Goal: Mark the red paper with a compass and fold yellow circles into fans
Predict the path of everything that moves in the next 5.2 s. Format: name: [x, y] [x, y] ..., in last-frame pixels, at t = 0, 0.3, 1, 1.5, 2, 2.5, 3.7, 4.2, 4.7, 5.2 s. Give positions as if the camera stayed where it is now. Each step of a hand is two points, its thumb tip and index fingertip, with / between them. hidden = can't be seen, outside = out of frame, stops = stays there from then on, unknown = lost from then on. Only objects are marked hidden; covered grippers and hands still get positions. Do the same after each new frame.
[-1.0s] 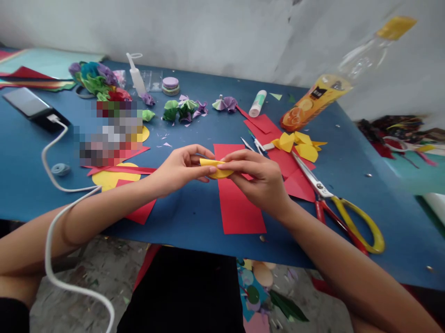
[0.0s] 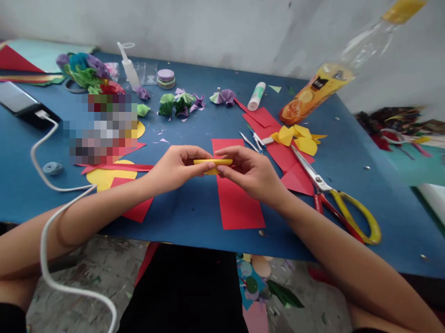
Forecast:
yellow paper circle: [213, 166] [212, 175] [216, 169] [216, 164] [217, 161] [217, 159] [213, 171] [213, 173] [209, 179] [212, 160]
left hand: [217, 164]/[217, 163] [215, 170]/[216, 171] [215, 179]/[220, 161] [220, 172]/[220, 164] [207, 152]/[202, 146] [210, 167]/[219, 155] [210, 161]/[218, 162] [212, 165]/[217, 163] [209, 169]/[217, 169] [211, 156]/[216, 156]
right hand: [216, 168]/[214, 153] [213, 169]/[212, 167] [220, 158]/[219, 153] [215, 170]/[215, 157] [222, 158]/[224, 167] [218, 165]/[218, 162] [217, 168]/[217, 172] [216, 168]/[218, 161] [215, 173]/[211, 167] [214, 165]/[206, 160]

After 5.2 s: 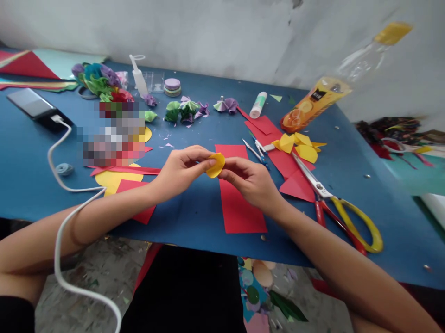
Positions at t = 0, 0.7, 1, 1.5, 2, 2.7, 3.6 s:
yellow paper circle: [216, 166] [218, 169] [219, 168] [218, 170] [223, 178] [222, 177] [208, 161]
left hand: [215, 162]/[220, 161] [219, 168]/[221, 166] [216, 165]/[220, 161] [218, 172]/[220, 172] [217, 173]/[222, 174] [217, 175]/[224, 174] [214, 162]/[207, 160]
right hand: [218, 170]/[211, 165] [218, 173]/[215, 171] [221, 169]/[218, 167] [221, 172]/[219, 172] [220, 170]/[222, 175] [223, 168]/[224, 170] [316, 159]/[315, 166]

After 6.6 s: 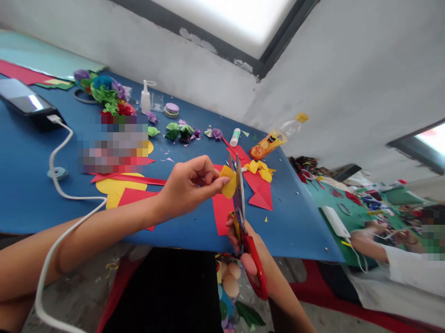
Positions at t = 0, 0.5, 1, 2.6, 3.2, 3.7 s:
yellow paper circle: [228, 182] [228, 184] [232, 193] [219, 181] [214, 186] [230, 177]
large scissors with red and yellow handles: hidden hidden [243, 228] [260, 194] [263, 199] [263, 199]
left hand: [228, 178]/[205, 182] [227, 179]/[206, 184] [230, 191]/[208, 195] [222, 174]/[223, 177] [221, 178]/[220, 171] [214, 182]/[220, 175]

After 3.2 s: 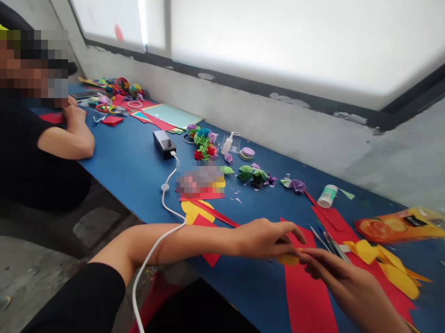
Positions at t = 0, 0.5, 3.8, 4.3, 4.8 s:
yellow paper circle: [289, 258] [317, 258] hidden hidden hidden
left hand: [302, 254]/[300, 242] [289, 253]/[299, 247] unknown
right hand: [300, 254]/[293, 251] [340, 265]/[334, 266] unknown

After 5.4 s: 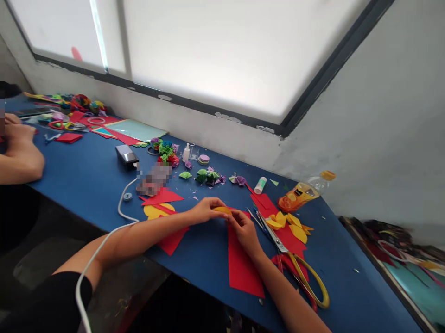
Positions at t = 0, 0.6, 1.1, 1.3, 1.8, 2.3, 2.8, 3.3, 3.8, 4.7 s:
yellow paper circle: [222, 210] [225, 211] [224, 213] [223, 215] [224, 213] [224, 214] [224, 212] [226, 219] [224, 217] [225, 215]
left hand: [230, 215]/[227, 210] [228, 217]/[225, 211] [224, 217]/[226, 215] [224, 224]/[225, 222] [223, 218]/[227, 214] [223, 220]/[224, 217] [224, 216]/[226, 215] [226, 220]/[227, 217] [227, 217]/[223, 218] [227, 215]/[226, 209]

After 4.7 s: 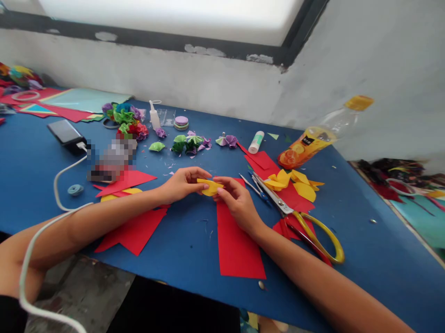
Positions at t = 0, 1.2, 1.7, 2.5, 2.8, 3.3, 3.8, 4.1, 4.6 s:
left hand: [212, 187]/[211, 179] [209, 189]/[211, 181] [210, 184]/[213, 185] [207, 177]/[213, 175] [212, 196]/[214, 181] [212, 202]/[214, 186] [211, 188]/[215, 184] [207, 181]/[207, 176] [207, 190]/[212, 182]
right hand: [217, 188]/[212, 181] [213, 191]/[216, 182] [210, 190]/[214, 185] [221, 182]/[218, 170] [220, 181]/[217, 177] [216, 185]/[216, 181] [210, 191]/[216, 181] [216, 184]/[216, 189] [212, 189]/[213, 184]

